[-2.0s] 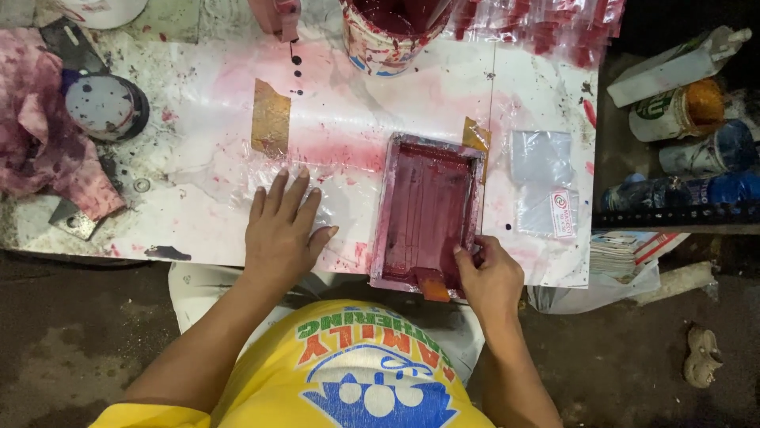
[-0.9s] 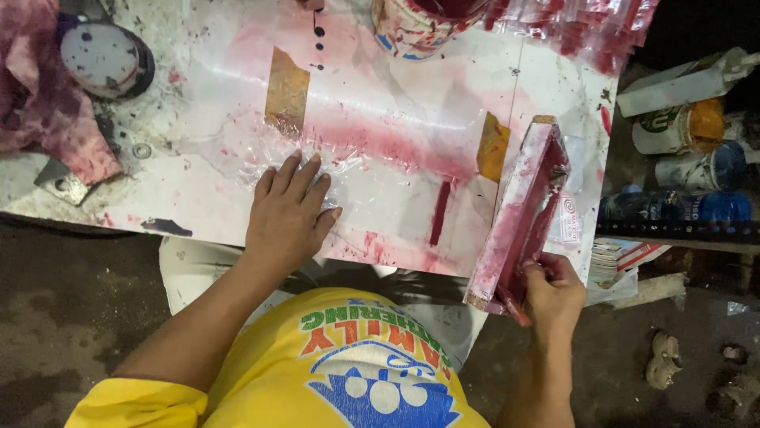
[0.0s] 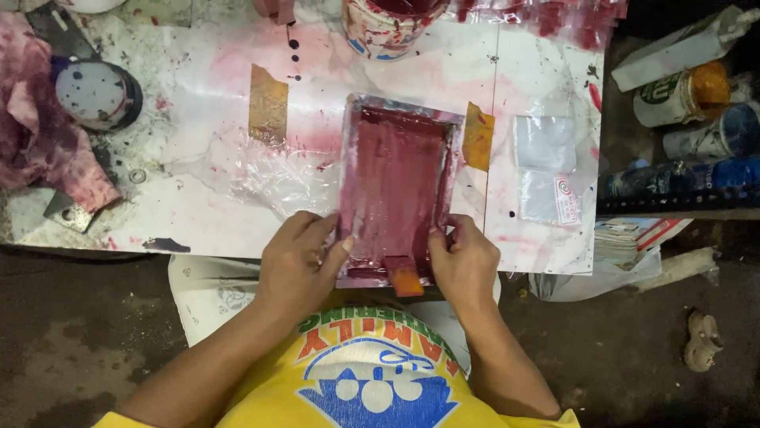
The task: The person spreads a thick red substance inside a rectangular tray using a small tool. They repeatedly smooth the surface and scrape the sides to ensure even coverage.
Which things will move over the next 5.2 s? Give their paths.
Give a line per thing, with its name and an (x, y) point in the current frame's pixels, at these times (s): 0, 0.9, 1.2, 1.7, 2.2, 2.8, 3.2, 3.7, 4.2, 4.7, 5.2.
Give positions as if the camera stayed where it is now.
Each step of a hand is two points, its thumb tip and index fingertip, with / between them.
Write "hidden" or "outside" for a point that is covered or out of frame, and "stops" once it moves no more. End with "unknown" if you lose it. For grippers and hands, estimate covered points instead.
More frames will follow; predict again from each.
rectangular screen-printing frame with red ink: (397, 194) (356, 200) (369, 203) (385, 200) (367, 195) (380, 198) stops
small orange ink-stained squeegee: (404, 276) (338, 286) (366, 286) (379, 282) (367, 279) (378, 277) (380, 275) stops
left hand: (353, 239)/(340, 223) (282, 224)/(281, 212) (308, 231)/(304, 220) (322, 229)/(320, 219) (301, 231)/(303, 217) (317, 230)/(318, 217) stops
right hand: (437, 232)/(446, 226) (398, 277)/(401, 243) (420, 262)/(420, 236) (433, 249)/(433, 232) (422, 261)/(422, 231) (427, 263)/(426, 234) (425, 262)/(430, 231) (420, 258)/(426, 225) stops

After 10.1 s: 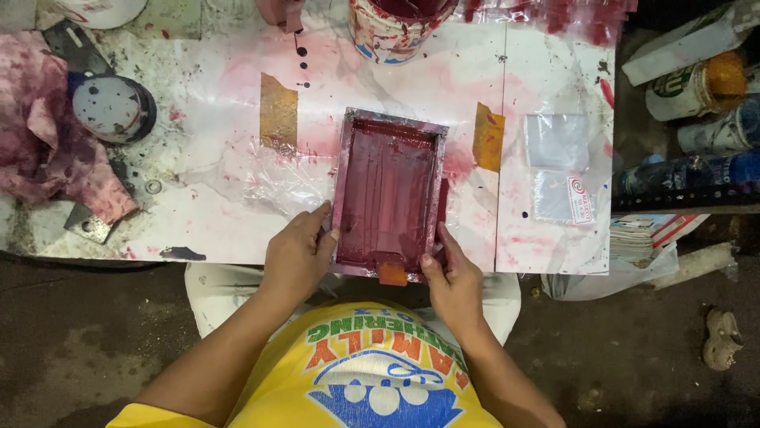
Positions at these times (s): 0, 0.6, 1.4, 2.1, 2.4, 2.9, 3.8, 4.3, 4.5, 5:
left hand: (334, 230)/(328, 209) (326, 229)/(321, 206) (342, 281)/(324, 248) (338, 272)/(325, 256) stops
right hand: (428, 255)/(443, 225) (441, 272)/(456, 241) (418, 289)/(436, 253) (417, 284)/(433, 254) stops

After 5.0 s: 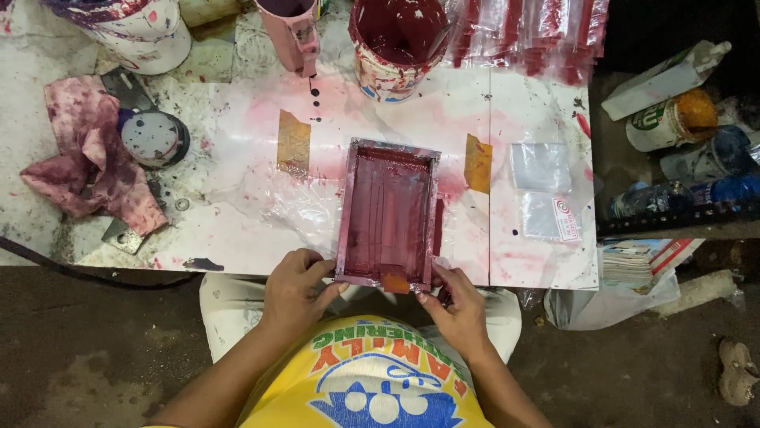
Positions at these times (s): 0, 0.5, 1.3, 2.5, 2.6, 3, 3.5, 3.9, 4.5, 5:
small orange ink-stained squeegee: (394, 279) (394, 279) (394, 279) (394, 279) (394, 279) (394, 278) (404, 259) (404, 266) (399, 259) (398, 259)
left hand: (345, 281)/(333, 269) (344, 281)/(332, 268) (344, 284)/(333, 259) (364, 265)/(352, 226) (370, 271)/(357, 219) (374, 278)/(355, 219) (364, 285)/(354, 215) stops
right hand: (421, 292)/(432, 266) (420, 293)/(433, 267) (423, 294)/(433, 264) (448, 280)/(439, 279) (422, 287)/(418, 270) (395, 289)/(400, 277) (401, 259)/(407, 258) (403, 271)/(406, 271) (400, 254)/(396, 252) (399, 247)/(399, 248)

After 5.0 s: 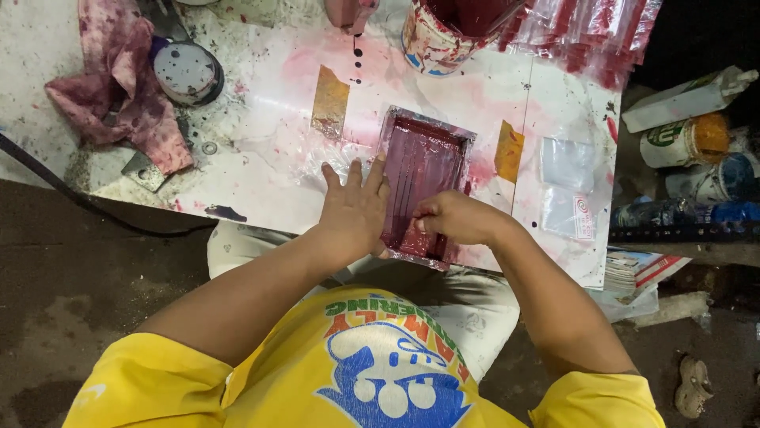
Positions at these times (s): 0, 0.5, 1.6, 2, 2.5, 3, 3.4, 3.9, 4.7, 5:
small orange ink-stained squeegee: (418, 235) (446, 157) (432, 151) (437, 147) (434, 148) (430, 151) (435, 156) (430, 178) (423, 222) (424, 227)
right hand: (422, 224)/(420, 225) (457, 150)/(460, 141) (435, 147)/(441, 137) (442, 142)/(446, 127) (439, 148)/(445, 140) (432, 149)/(438, 147) (437, 156)/(442, 150) (430, 176)/(437, 178) (425, 217)/(430, 218) (427, 224)/(431, 219)

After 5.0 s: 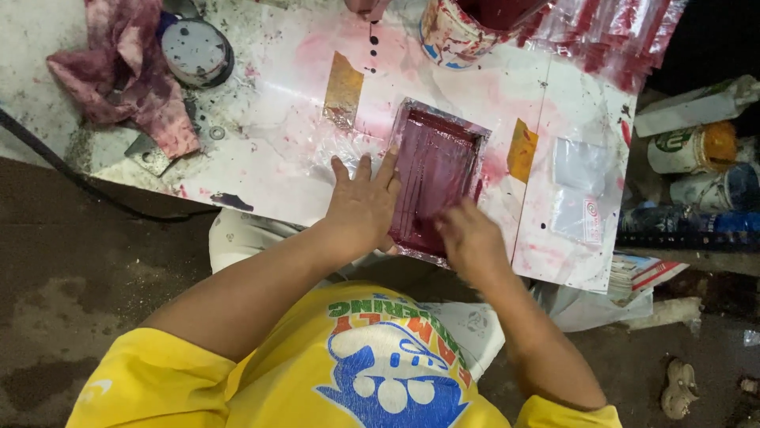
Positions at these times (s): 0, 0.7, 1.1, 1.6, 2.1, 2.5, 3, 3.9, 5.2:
small orange ink-stained squeegee: (431, 226) (426, 221) (443, 159) (424, 231) (438, 156) (438, 210) (452, 161) (421, 223) (446, 133)
right hand: (435, 223)/(439, 217) (429, 223)/(431, 221) (449, 154)/(453, 150) (429, 227)/(434, 229) (441, 152)/(446, 149) (445, 204)/(447, 198) (459, 157)/(460, 154) (427, 225)/(431, 225) (450, 129)/(449, 126)

